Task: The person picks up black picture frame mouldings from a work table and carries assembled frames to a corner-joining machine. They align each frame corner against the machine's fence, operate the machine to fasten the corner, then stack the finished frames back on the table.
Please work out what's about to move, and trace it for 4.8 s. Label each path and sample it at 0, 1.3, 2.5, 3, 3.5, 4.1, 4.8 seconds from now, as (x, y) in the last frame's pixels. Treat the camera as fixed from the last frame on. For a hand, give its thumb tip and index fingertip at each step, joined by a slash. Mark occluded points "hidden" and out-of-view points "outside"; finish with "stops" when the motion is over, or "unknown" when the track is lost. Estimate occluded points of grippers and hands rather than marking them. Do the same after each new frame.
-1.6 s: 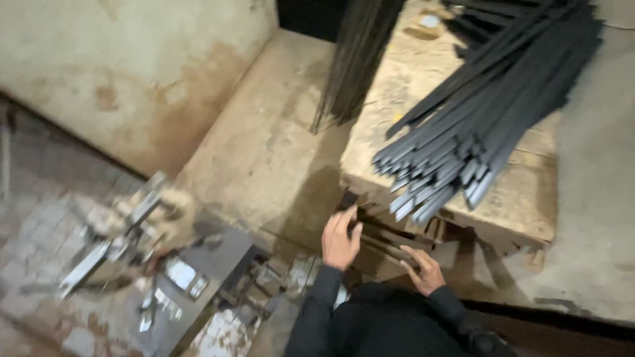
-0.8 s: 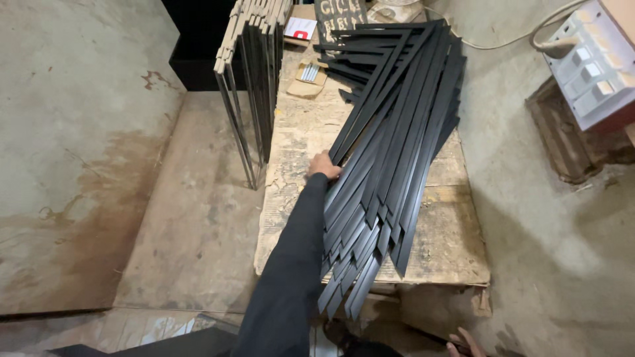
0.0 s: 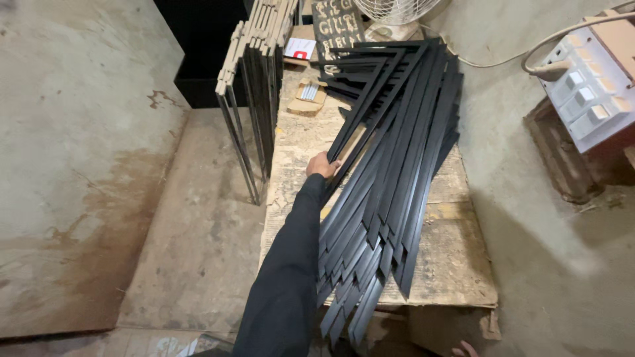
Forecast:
black picture frame (pair of L-shaped halves): (362, 107) outside outside outside outside outside outside
left hand: (344, 160)/(331, 155) outside outside outside outside outside outside
right hand: (439, 329)/(450, 313) outside outside outside outside outside outside

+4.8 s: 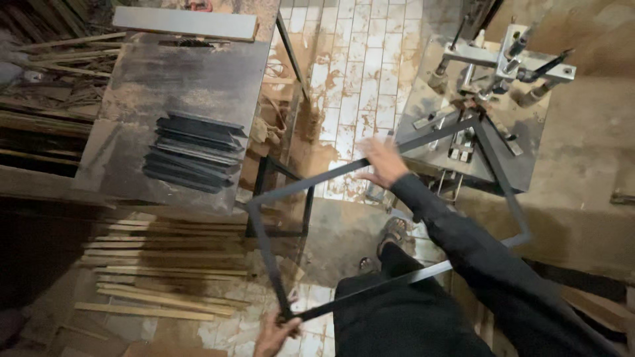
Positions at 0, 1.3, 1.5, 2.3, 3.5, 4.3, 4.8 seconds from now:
black picture frame (pair of L-shaped halves): (347, 169) (406, 147) (404, 148) (402, 156) (329, 247) (280, 195) hidden
left hand: (300, 319)/(296, 301) (385, 158)/(386, 142) (386, 160)/(387, 144) (390, 165)/(388, 149) (303, 269)/(307, 254) (276, 210)/(271, 203) (371, 235)/(367, 224)
right hand: (358, 176)/(361, 146) (534, 200)/(539, 198) (534, 196)/(538, 194) (532, 206)/(534, 204) (387, 241)/(383, 214) (529, 348)/(538, 329) (516, 340)/(529, 325)

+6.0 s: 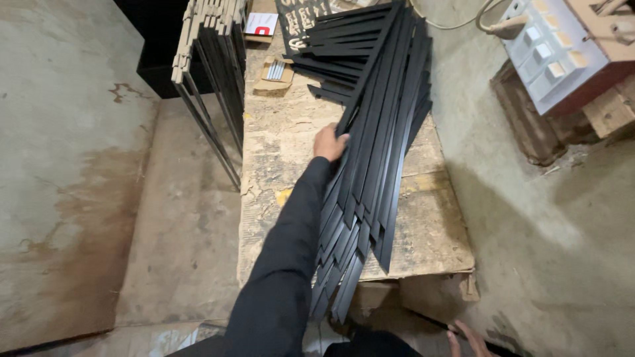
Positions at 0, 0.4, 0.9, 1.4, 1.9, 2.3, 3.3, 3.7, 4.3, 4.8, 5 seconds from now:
black picture frame (pair of L-shaped halves): (369, 74) (362, 70) (274, 139) outside outside outside outside outside outside outside outside
left hand: (352, 130)/(338, 118) (351, 131)/(338, 128) (288, 324)/(269, 310) outside outside outside outside outside outside outside outside
right hand: (450, 322)/(458, 312) (436, 299)/(442, 288) (266, 257)/(266, 246) outside outside outside outside/(194, 351) (203, 355)/(202, 348) outside outside/(176, 346) outside

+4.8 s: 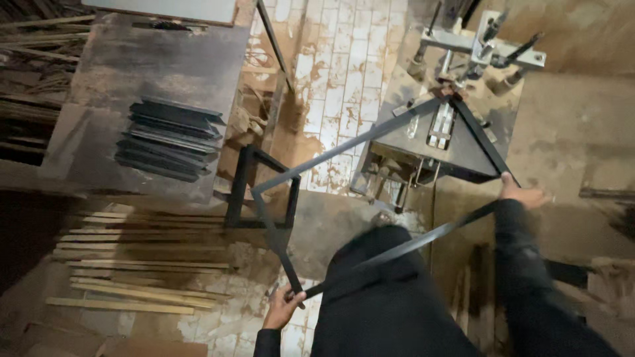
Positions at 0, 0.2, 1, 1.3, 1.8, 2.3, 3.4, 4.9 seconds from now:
black picture frame (pair of L-shaped halves): (342, 149) (338, 155) (392, 171) (377, 134) (385, 136) (385, 136) (344, 183) (260, 182)
left hand: (306, 290)/(305, 285) (301, 303)/(299, 291) (296, 143)/(287, 119) (345, 151)/(349, 134) (368, 148)/(369, 132) (368, 150)/(372, 133) (290, 207)/(272, 184) (253, 204)/(249, 195)
right hand: (515, 162)/(527, 166) (369, 162)/(382, 132) (464, 186)/(466, 184) (476, 216)/(486, 210) (507, 182)/(511, 182) (502, 186)/(506, 188) (413, 238)/(410, 236) (488, 327)/(498, 302)

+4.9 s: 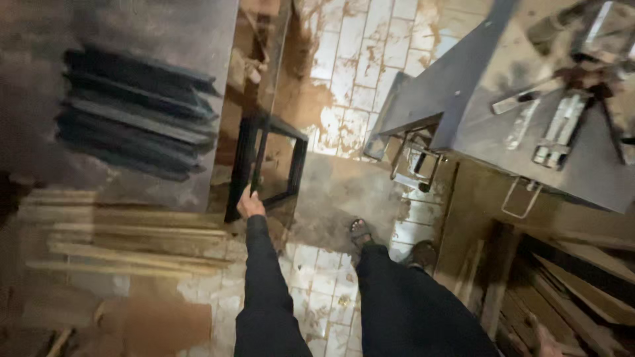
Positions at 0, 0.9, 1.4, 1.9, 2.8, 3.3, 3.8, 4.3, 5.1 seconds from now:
black picture frame (pair of L-shaped halves): hidden outside outside outside hidden outside (547, 193) (455, 132) (455, 109)
left hand: (255, 183)/(249, 172) outside outside outside outside (537, 257)/(617, 257) (264, 235)/(239, 202) (337, 153)/(343, 127) (390, 123)/(397, 99)
right hand: (516, 323)/(530, 298) outside outside outside outside outside outside (568, 212)/(579, 210) (582, 172)/(587, 170)

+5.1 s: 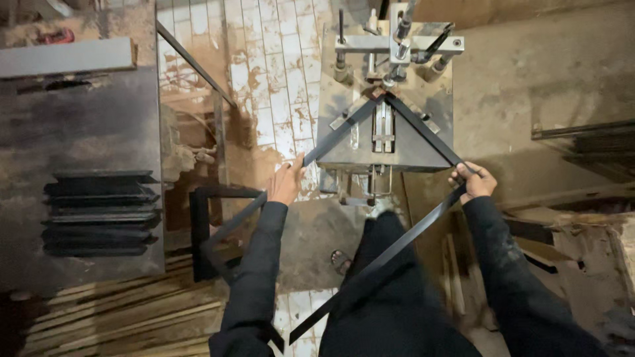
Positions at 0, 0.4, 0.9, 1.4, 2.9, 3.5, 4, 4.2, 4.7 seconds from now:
black picture frame (pair of L-shaped halves): (322, 149) (327, 147) (301, 170) (300, 162) (331, 149) (335, 153) (335, 155) (320, 169) (310, 269)
left hand: (302, 170)/(301, 152) (304, 176)/(303, 157) (264, 303)/(233, 299) (299, 329)/(301, 319) (308, 174)/(307, 155) (318, 175)/(316, 155) (323, 171)/(318, 155) (304, 186)/(298, 171) (269, 287)/(269, 264)
right hand: (458, 159)/(462, 156) (458, 166)/(462, 162) (460, 156)/(463, 154) (372, 142)/(402, 110) (467, 172)/(470, 168) (467, 172)/(469, 168) (468, 168)/(469, 165) (466, 173)/(465, 171) (348, 259)/(346, 253)

